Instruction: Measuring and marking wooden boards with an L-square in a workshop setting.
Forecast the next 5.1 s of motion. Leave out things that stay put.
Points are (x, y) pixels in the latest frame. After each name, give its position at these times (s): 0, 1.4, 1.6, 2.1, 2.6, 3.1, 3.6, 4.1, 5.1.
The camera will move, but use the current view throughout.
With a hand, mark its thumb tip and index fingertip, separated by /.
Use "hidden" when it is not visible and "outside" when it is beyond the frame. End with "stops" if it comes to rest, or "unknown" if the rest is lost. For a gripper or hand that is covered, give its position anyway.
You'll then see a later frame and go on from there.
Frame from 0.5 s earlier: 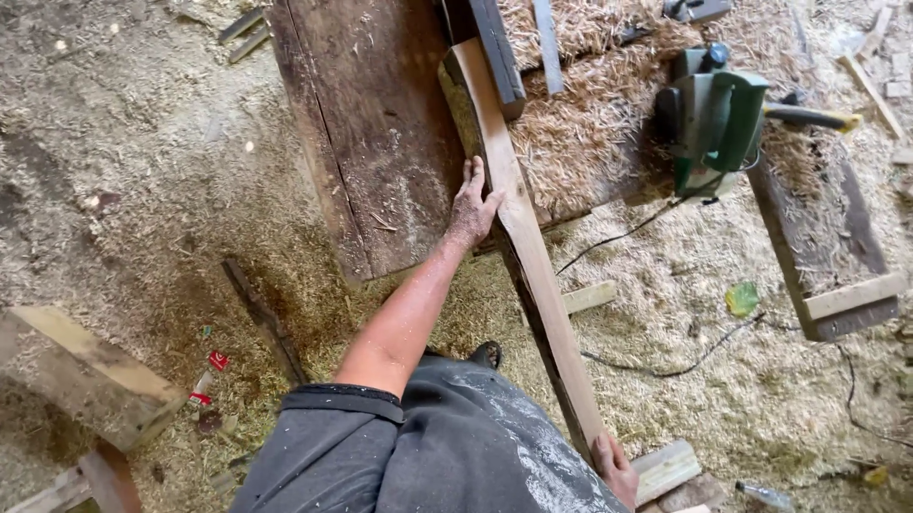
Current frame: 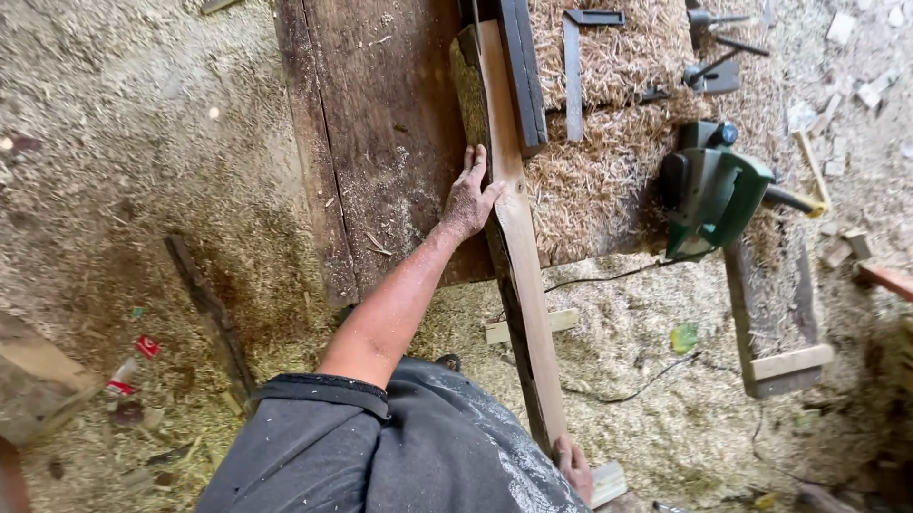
long wooden board with bark edge: (515, 239) (497, 131) (493, 119) (490, 135) (487, 122) (483, 97) (482, 99) (473, 60) (485, 53)
left hand: (501, 182)/(477, 143) (503, 175)/(474, 133) (498, 158)/(471, 117) (491, 142)/(464, 105) (499, 180)/(481, 147) (492, 148)/(473, 117) (515, 222)/(484, 181) (507, 186)/(477, 142) (497, 170)/(497, 149)
right hand: (561, 437)/(561, 439) (551, 340)/(548, 344) (546, 320)/(541, 327) (537, 322)/(522, 334) (540, 303)/(528, 327) (531, 270)/(520, 294) (531, 256)/(519, 279) (524, 218)/(515, 245) (527, 153)/(513, 168)

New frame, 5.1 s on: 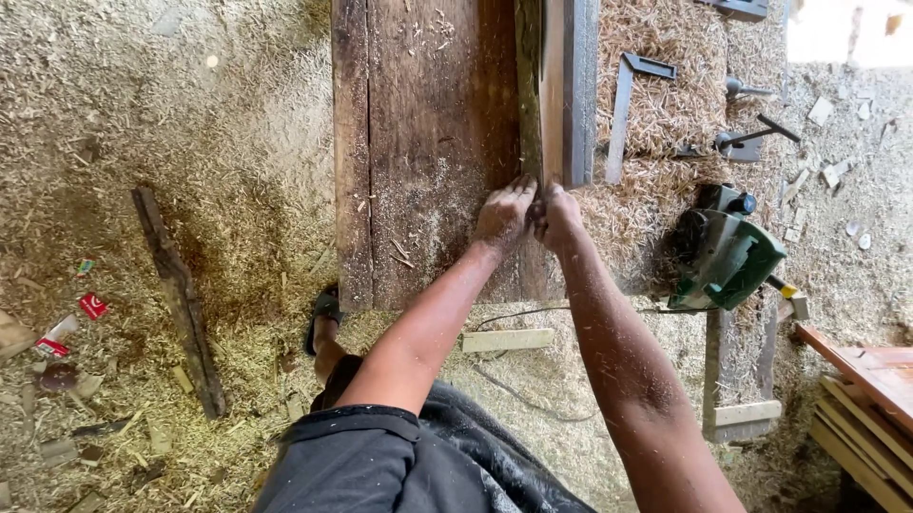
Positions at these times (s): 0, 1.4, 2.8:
long wooden board with bark edge: (541, 78) (544, 55) outside
left hand: (526, 195)/(530, 174) (370, 103)/(319, 81) (373, 99)/(325, 91)
right hand: (561, 186)/(545, 197) (542, 160)/(560, 123) (563, 36)/outside

